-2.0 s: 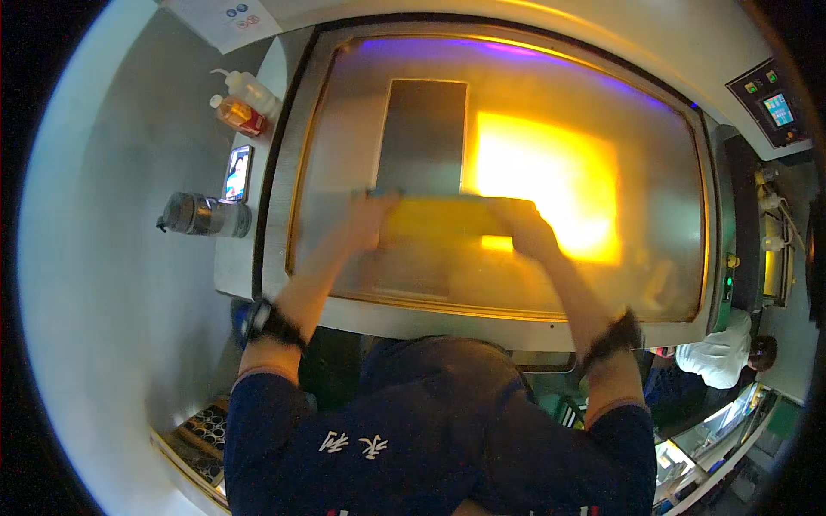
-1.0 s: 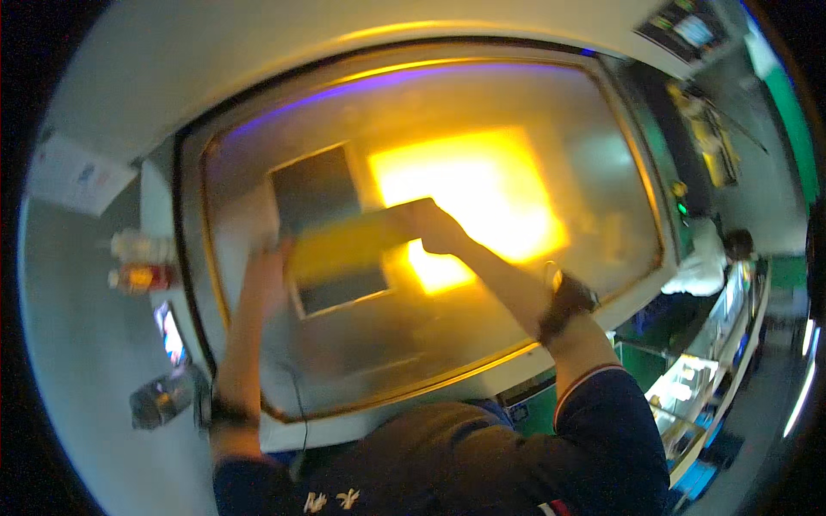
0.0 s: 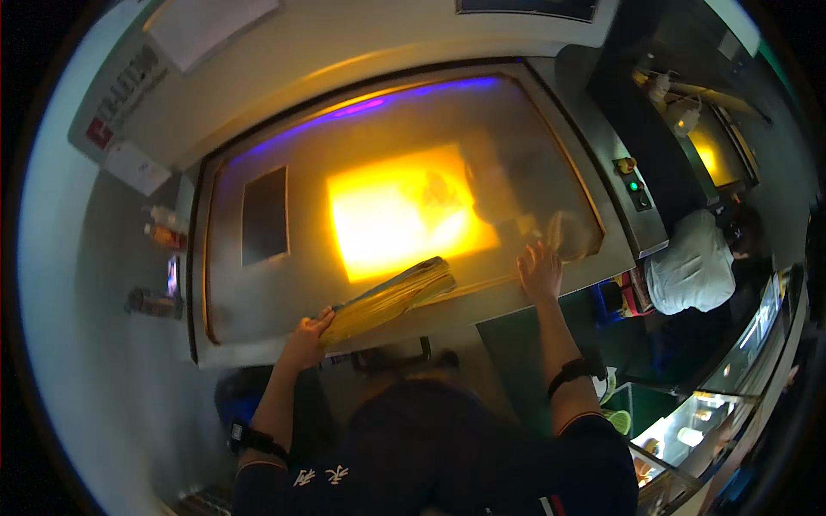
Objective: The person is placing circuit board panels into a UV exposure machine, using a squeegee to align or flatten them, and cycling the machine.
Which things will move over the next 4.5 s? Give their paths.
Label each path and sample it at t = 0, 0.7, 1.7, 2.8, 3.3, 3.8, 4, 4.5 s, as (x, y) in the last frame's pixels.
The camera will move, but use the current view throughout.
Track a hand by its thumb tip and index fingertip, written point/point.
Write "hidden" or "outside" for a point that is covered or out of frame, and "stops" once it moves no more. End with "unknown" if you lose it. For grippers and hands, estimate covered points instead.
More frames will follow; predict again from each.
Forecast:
yellow squeegee: (385, 301) (435, 354) (419, 300) stops
left hand: (321, 346)/(332, 315) (390, 374)/(396, 356) (322, 441)/(306, 428) (240, 339)/(234, 324) (237, 334)/(235, 319) (242, 323)/(238, 314) (272, 354)/(269, 344) (288, 392)/(285, 384)
right hand: (521, 262)/(532, 246) (505, 376)/(504, 355) (622, 217)/(650, 205) (460, 326)/(478, 307) (431, 342)/(448, 325) (394, 256)/(393, 240) (371, 216)/(373, 206) (361, 177)/(363, 157)

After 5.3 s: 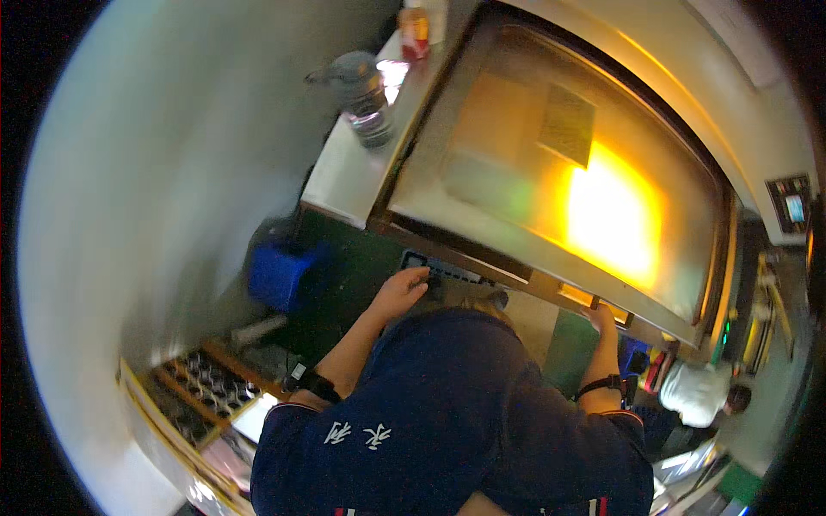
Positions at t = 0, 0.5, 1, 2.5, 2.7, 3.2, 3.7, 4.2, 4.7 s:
small green circuit board: (565, 125) hidden hidden (568, 298) (557, 385) (396, 512) outside hidden hidden
hinged exposure frame lid with black handle: (574, 174) (610, 175) (719, 195) (718, 283) stops
left hand: (426, 287)/(427, 271) (534, 248)/(527, 177) (539, 117)/(557, 80) (486, 248)/(492, 236) (506, 272)/(512, 265) (490, 372)/(500, 370) (386, 268)/(394, 266) (373, 276)/(377, 277) (373, 376)/(377, 375)
right hand: (583, 311)/(594, 315) (675, 319)/(681, 322) (559, 214)/(565, 205) (540, 333)/(535, 328) (539, 417)/(538, 409) (404, 499)/(413, 491) (377, 407)/(372, 402) (502, 390)/(497, 389) (570, 327)/(564, 326)

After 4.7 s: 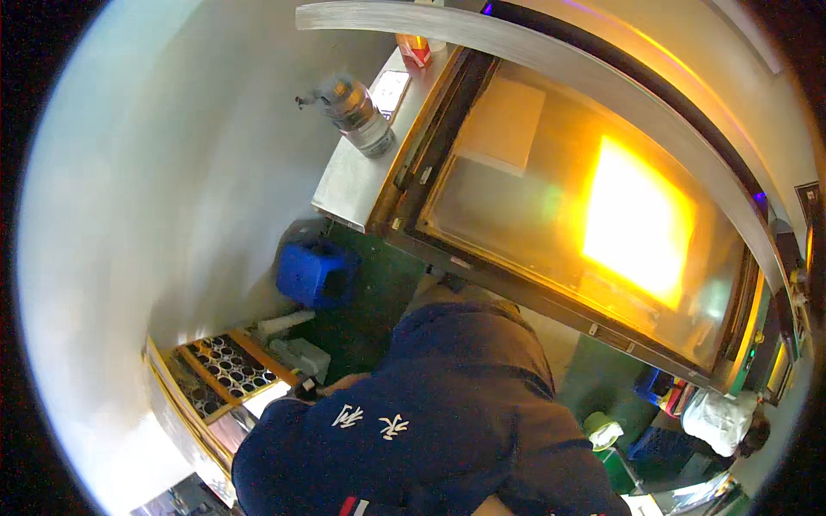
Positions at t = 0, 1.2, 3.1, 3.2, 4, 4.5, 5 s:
left hand: (380, 375)/(384, 374) (380, 391)/(384, 390) (385, 323)/(393, 320) (390, 299)/(398, 293) (399, 270)/(412, 260) (434, 263)/(449, 258) (455, 340)/(469, 341)
right hand: (580, 338)/(575, 337) (590, 383)/(583, 380) (647, 377)/(648, 367) (606, 321)/(603, 318) (565, 284)/(567, 282) (539, 328)/(534, 328) (509, 425)/(516, 415)

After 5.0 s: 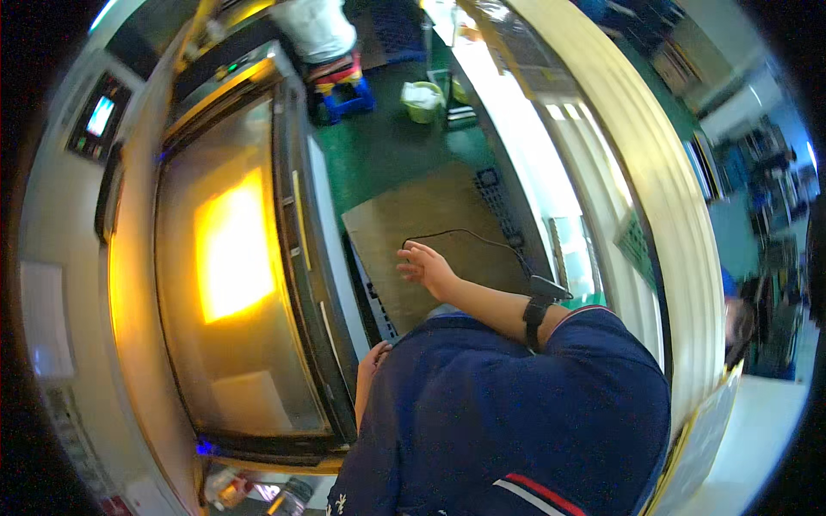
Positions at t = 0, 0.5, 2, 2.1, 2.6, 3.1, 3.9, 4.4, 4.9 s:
large white panel with yellow taped edges: hidden hidden hidden hidden hidden (658, 210) (295, 209) (237, 348) (228, 347)
left hand: (387, 355)/(383, 340) (423, 321)/(418, 305) (334, 462)/(333, 462) (333, 462)/(332, 462) (311, 404)/(311, 398) (339, 347)/(344, 340) (296, 377)/(292, 370) (308, 393)/(311, 376) (287, 333)/(270, 341)
right hand: (415, 248)/(408, 244) (463, 256)/(445, 266) (343, 244)/(345, 245) (343, 250)/(344, 256) (382, 291)/(398, 294) (579, 239)/(570, 224) (366, 256)/(363, 242) (266, 307)/(267, 308) (156, 228)/(131, 203)

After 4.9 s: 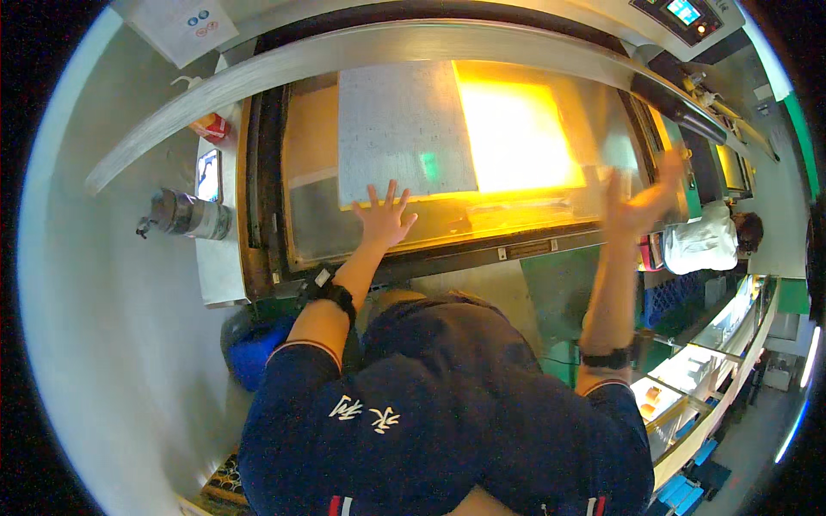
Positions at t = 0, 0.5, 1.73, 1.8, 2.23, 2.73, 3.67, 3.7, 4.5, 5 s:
yellow squeegee: hidden hidden hidden hidden hidden (559, 276) (413, 138) (406, 129) (391, 103) (447, 193)
hinged exposure frame lid with black handle: (432, 45) (479, 109) (450, 151) (452, 153) (455, 157) (467, 146) (463, 161) stops
left hand: (416, 217)/(408, 190) (430, 220)/(415, 197) (470, 248)/(463, 216) (479, 254)/(471, 222) (468, 259)/(462, 227) (474, 249)/(468, 221) (363, 165)/(375, 139) (357, 142)/(369, 119) (346, 114)/(355, 96) (401, 213)/(407, 182)
right hand: (617, 158)/(669, 149) (606, 222)/(616, 203) (539, 299)/(539, 293) (540, 295)/(540, 284) (541, 242)/(544, 236) (563, 283)/(560, 270) (470, 148)/(451, 132) (461, 127)/(442, 112) (441, 105)/(423, 88) (506, 193)/(484, 177)

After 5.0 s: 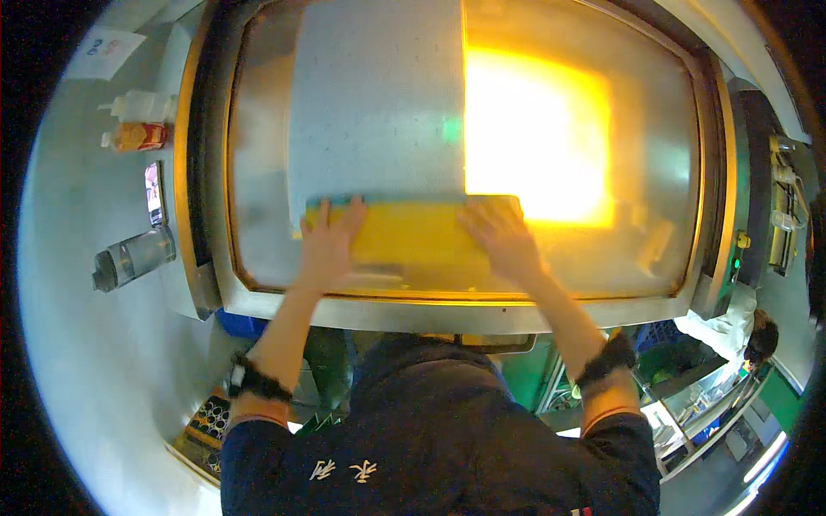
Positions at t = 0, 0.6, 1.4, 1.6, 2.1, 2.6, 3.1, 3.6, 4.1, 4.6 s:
yellow squeegee: (410, 230) outside (452, 264) (493, 246) (491, 274) (363, 85) outside (421, 195) (504, 248) (501, 233)
left hand: (351, 246)/(363, 206) (358, 21)/outside (383, 315)/(400, 274) (425, 292)/(444, 253) (420, 303)/(440, 268) (300, 111)/(319, 75) (385, 5)/outside (361, 202)/(378, 175) (408, 327)/(401, 294) (397, 384)/(387, 368)
right hand: (491, 240)/(466, 215) (501, 27)/outside (630, 242)/(643, 221) (711, 266)/(727, 274) (580, 291)/(586, 251) (435, 87)/(417, 62) (526, 12)/outside (508, 210)/(484, 178) (575, 268)/(558, 249) (555, 253)/(552, 229)

